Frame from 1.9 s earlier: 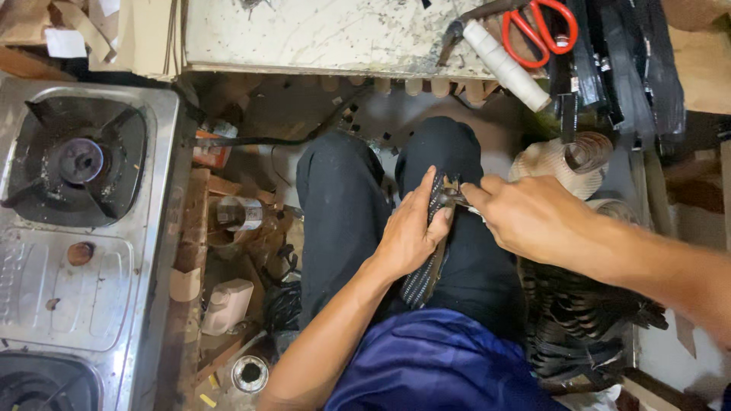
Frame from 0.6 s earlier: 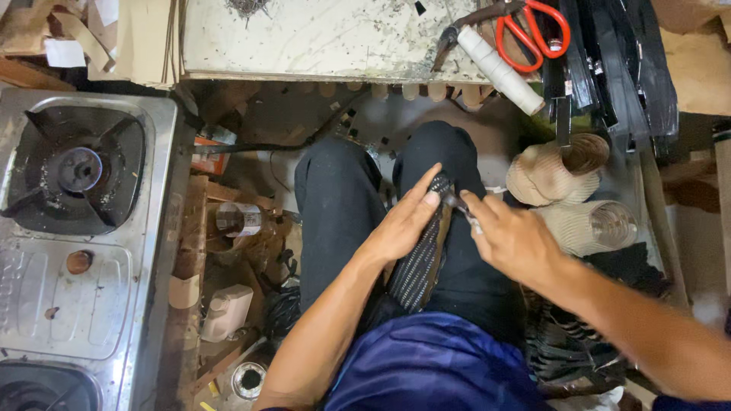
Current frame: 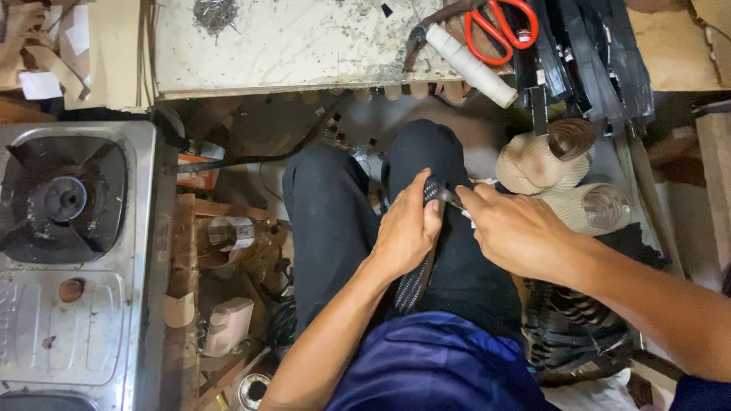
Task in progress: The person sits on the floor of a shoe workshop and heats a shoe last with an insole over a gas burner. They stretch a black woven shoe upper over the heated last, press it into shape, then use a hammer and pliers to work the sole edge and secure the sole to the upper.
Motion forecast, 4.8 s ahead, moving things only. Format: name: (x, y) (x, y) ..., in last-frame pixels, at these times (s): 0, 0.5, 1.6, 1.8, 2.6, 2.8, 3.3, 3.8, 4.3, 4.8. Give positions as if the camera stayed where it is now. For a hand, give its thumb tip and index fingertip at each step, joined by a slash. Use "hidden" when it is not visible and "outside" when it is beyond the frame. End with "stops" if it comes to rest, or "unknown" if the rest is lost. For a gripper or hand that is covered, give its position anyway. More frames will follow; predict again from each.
black woven shoe on a last: (419, 257) (415, 253) (420, 260) (420, 261) (421, 262) (424, 269) (423, 263) (428, 274) (426, 272) (422, 267)
pliers with white-wrapped handles: (460, 207) (449, 218) (463, 180) (465, 233) (448, 233) (458, 234) (456, 247) (463, 240) (455, 242) (441, 249)
left hand: (434, 205)/(423, 169) (422, 197)/(423, 169) (425, 210)/(423, 178) (429, 211)/(424, 179) (432, 205)/(432, 181) (438, 208)/(434, 184) (430, 206)/(427, 180) (442, 217)/(437, 184) (438, 211)/(435, 188) (430, 212)/(430, 192)
right hand: (481, 231)/(463, 187) (451, 236)/(450, 194) (453, 202)/(454, 200) (461, 242)/(453, 239) (449, 246)/(454, 208) (464, 253)/(460, 210) (455, 260)/(452, 232) (472, 261)/(472, 216) (459, 256)/(458, 212) (448, 263)/(454, 221)

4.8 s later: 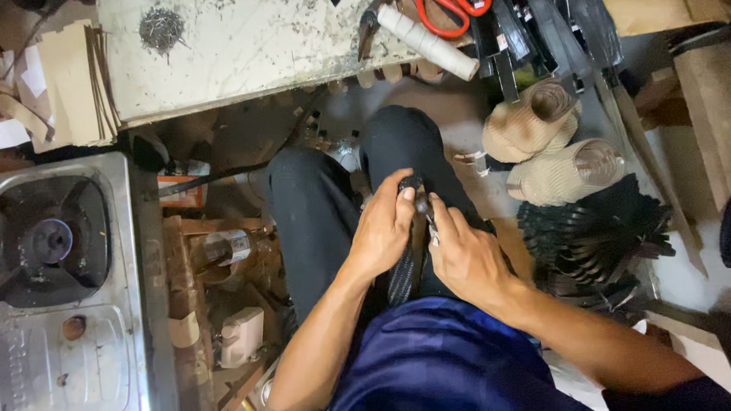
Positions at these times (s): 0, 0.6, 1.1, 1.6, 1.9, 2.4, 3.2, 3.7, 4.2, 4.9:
black woven shoe on a last: (408, 249) (420, 242) (402, 251) (382, 238) (387, 231) (381, 227) (378, 228) (379, 225) stops
pliers with white-wrapped handles: (432, 227) (452, 236) (429, 247) (424, 261) (431, 257) stops
hammer with white-wrapped handle: (420, 38) (420, 38) (420, 38) (420, 38) (400, 19) (439, 136) (395, 179) (395, 179) (416, 167) (410, 185)
left hand: (407, 193)/(406, 172) (414, 227)/(408, 193) (389, 218)/(394, 191) (355, 191)/(352, 168) (366, 178)/(357, 155) (362, 178)/(342, 147) (319, 158)/(352, 141) (311, 154)/(354, 132) (310, 152)/(352, 130) (301, 150)/(349, 126)
right hand: (435, 241)/(434, 198) (460, 256)/(448, 242) (433, 259)/(432, 242) (415, 263)/(413, 225) (392, 63)/(392, 19) (399, 148)/(413, 143) (379, 190)/(375, 165) (397, 198)/(388, 175) (404, 192)/(398, 181) (410, 209)/(402, 187)

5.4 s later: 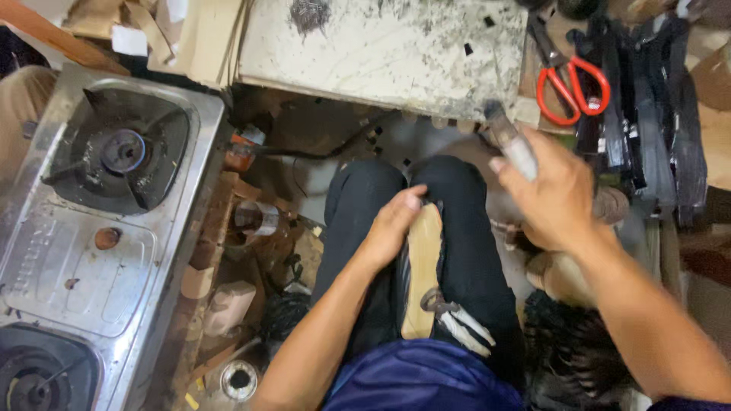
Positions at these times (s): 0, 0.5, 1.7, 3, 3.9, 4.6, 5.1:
black woven shoe on a last: (421, 268) (405, 272) (480, 325) (397, 235) (414, 237) (418, 252) (409, 249)
pliers with white-wrapped handles: (456, 320) (456, 320) (523, 339) (425, 253) (457, 247) (470, 274) (433, 262)
hammer with white-wrapped handle: (516, 150) (535, 114) stops
left hand: (422, 196)/(433, 182) (399, 210)/(397, 207) (484, 333)/(492, 296) (386, 231)/(397, 199) (419, 256)/(416, 203) (430, 276)/(424, 230) (405, 249)/(410, 213)
right hand: (496, 169)/(519, 141) (451, 268)/(453, 252) (535, 372)/(517, 347) (440, 264)/(427, 222) (477, 267)/(449, 221) (494, 299)/(455, 257) (445, 282)/(431, 236)

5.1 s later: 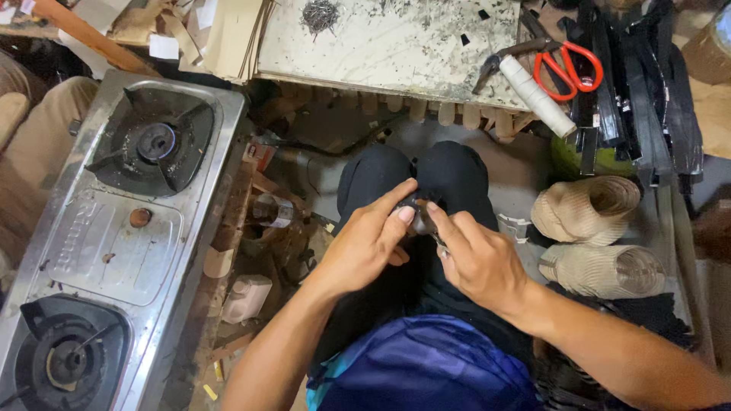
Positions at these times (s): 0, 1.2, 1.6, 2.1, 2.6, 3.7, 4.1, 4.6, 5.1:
pliers with white-wrapped handles: (435, 234) (461, 257) (429, 252) (446, 281) (444, 258) (440, 287) (444, 270) (440, 273) (439, 273)
left hand: (406, 216)/(412, 187) (421, 252)/(419, 215) (400, 227)/(407, 199) (404, 263)/(404, 221) (400, 247)/(402, 206) (398, 268)/(401, 229) (403, 269)/(404, 227) (400, 253)/(406, 220) (401, 260)/(405, 222)
right hand: (448, 254)/(432, 207) (476, 280)/(447, 242) (433, 265)/(425, 220) (448, 294)/(440, 295) (436, 272)/(416, 249) (439, 295)/(424, 300) (445, 285)/(446, 292) (441, 287)/(430, 270) (440, 284)/(438, 272)

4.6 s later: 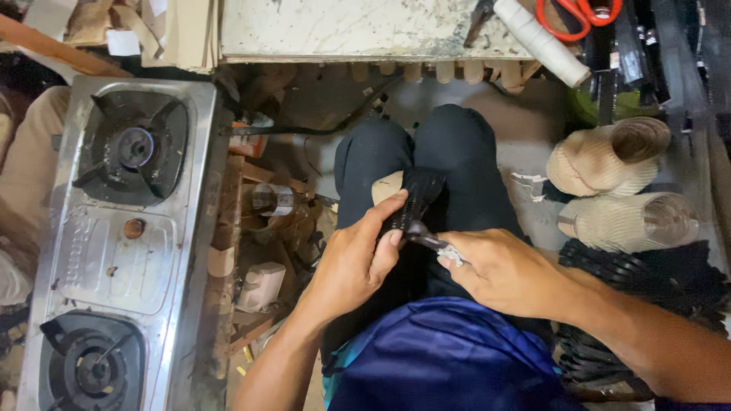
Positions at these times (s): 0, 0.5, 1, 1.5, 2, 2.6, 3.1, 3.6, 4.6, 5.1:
black woven shoe on a last: (411, 201) (414, 203) (412, 201) (412, 198) (410, 200) (409, 198) (411, 197) (400, 201) (385, 253) (423, 204)
pliers with white-wrapped handles: (443, 249) (442, 250) (447, 251) (442, 245) (427, 247) (441, 247) (429, 252) (455, 240) (433, 286) (433, 286)
hammer with white-wrapped handle: (536, 37) (536, 37) (536, 37) (536, 37) (536, 37) (536, 37) (536, 37) (536, 37) (536, 37) (525, 14)
left hand: (395, 234)/(398, 196) (397, 241)/(397, 200) (398, 246)/(393, 195) (396, 236)/(393, 186) (388, 230)/(393, 195) (394, 241)/(393, 199) (392, 235)/(395, 207) (377, 232)/(380, 197) (358, 223)/(372, 207) (435, 130)/(424, 121)
right hand: (445, 264)/(433, 246) (444, 262)/(441, 249) (448, 268)/(431, 259) (439, 258)/(420, 230) (432, 264)/(422, 242) (437, 262)/(425, 251) (437, 268)/(440, 258) (426, 253)/(422, 237) (460, 192)/(463, 172) (519, 20)/outside

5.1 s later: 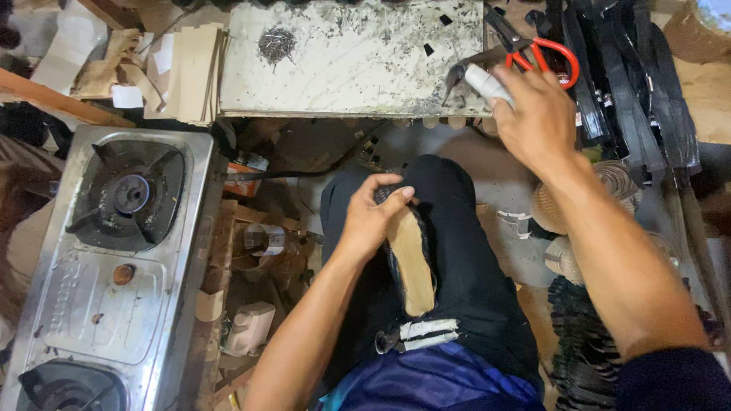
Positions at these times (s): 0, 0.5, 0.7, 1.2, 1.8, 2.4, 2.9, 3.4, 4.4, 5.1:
black woven shoe on a last: (408, 251) (411, 258) (411, 257) (410, 257) (413, 255) (416, 253) (413, 252) (405, 259) (407, 260) (420, 290)
pliers with white-wrapped handles: (418, 336) (418, 336) (418, 336) (418, 336) (418, 336) (418, 336) (418, 336) (426, 338) (507, 339) hidden
hammer with white-wrapped handle: (491, 88) (478, 268) (480, 270) (461, 256) (601, 283) (456, 213) (497, 84) (511, 103) stops
left hand: (417, 183)/(408, 173) (431, 190)/(430, 188) (427, 189)/(425, 186) (425, 191)/(427, 186) (391, 165)/(426, 184) (387, 159)/(428, 175) (402, 162)/(427, 165) (380, 189)/(401, 182) (350, 187)/(393, 191) (385, 270)/(406, 229)
right hand: (486, 92)/(493, 61) (482, 289)/(478, 279) (472, 283)/(473, 273) (467, 273)/(464, 268) (502, 270)/(492, 263) (464, 227)/(469, 214) (490, 113)/(500, 77) (447, 355)/(435, 332) (428, 327)/(446, 284) (423, 313)/(430, 246)

